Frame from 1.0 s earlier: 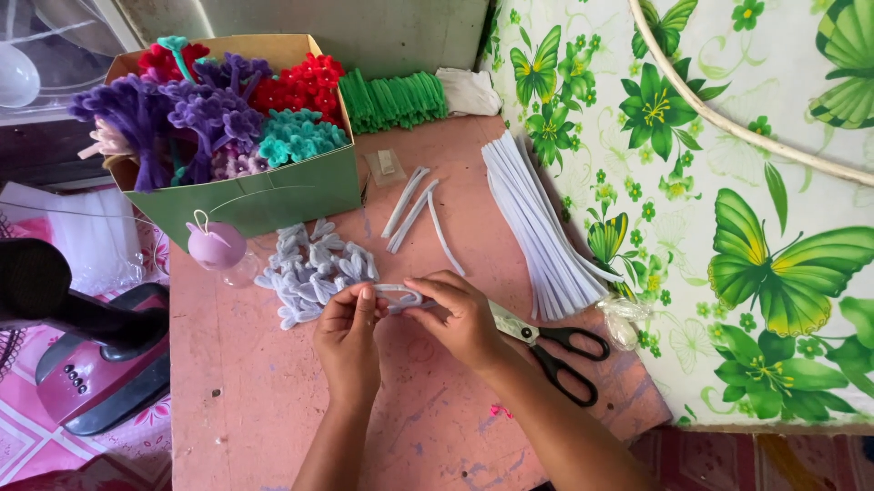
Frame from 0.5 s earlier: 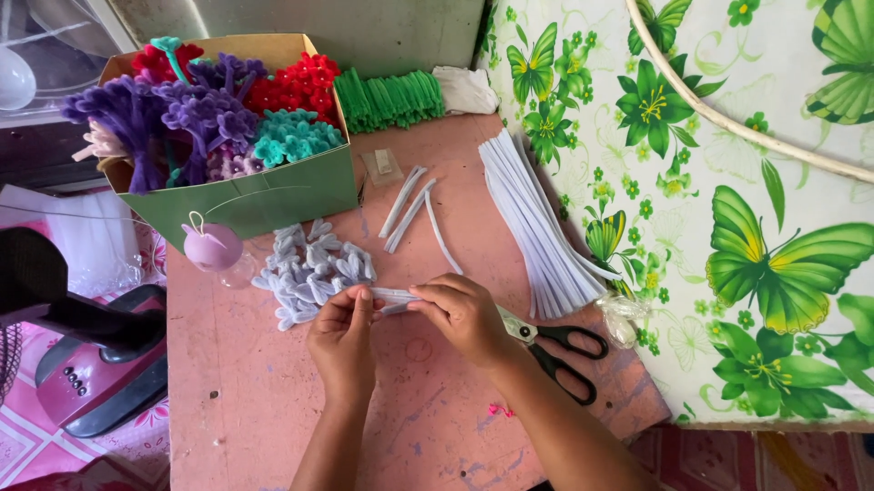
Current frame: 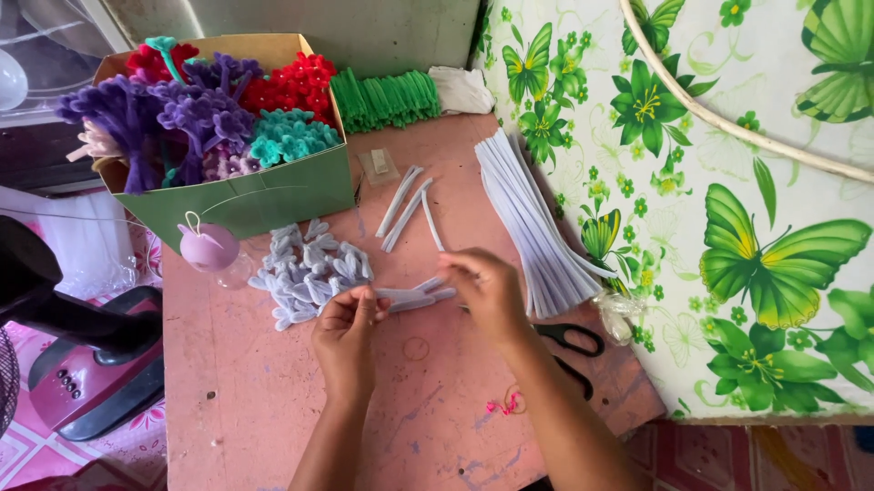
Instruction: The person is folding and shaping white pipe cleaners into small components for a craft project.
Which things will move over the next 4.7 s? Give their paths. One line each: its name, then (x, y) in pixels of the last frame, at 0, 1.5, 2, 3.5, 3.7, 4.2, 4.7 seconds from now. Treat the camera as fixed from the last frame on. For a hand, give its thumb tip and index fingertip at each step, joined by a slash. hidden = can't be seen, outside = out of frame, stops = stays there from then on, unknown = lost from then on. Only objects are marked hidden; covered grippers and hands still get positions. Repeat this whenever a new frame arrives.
folded white pipe cleaner: (396, 293) (413, 325) stops
short white pipe cleaner: (434, 232) (394, 298) (398, 295) (414, 277) (402, 290) (402, 297) (383, 285)
left hand: (367, 293)/(370, 292) (334, 289)/(339, 281) (339, 288)/(342, 281) (369, 292)/(363, 280) (382, 294)/(377, 282) (383, 296)/(381, 285) (346, 288)/(351, 283)
right hand: (443, 271)/(441, 259) (440, 303)/(440, 307) (441, 271)/(437, 261) (446, 251)/(441, 242) (412, 279)/(404, 273) (397, 292)/(392, 290) (398, 304)/(395, 269)

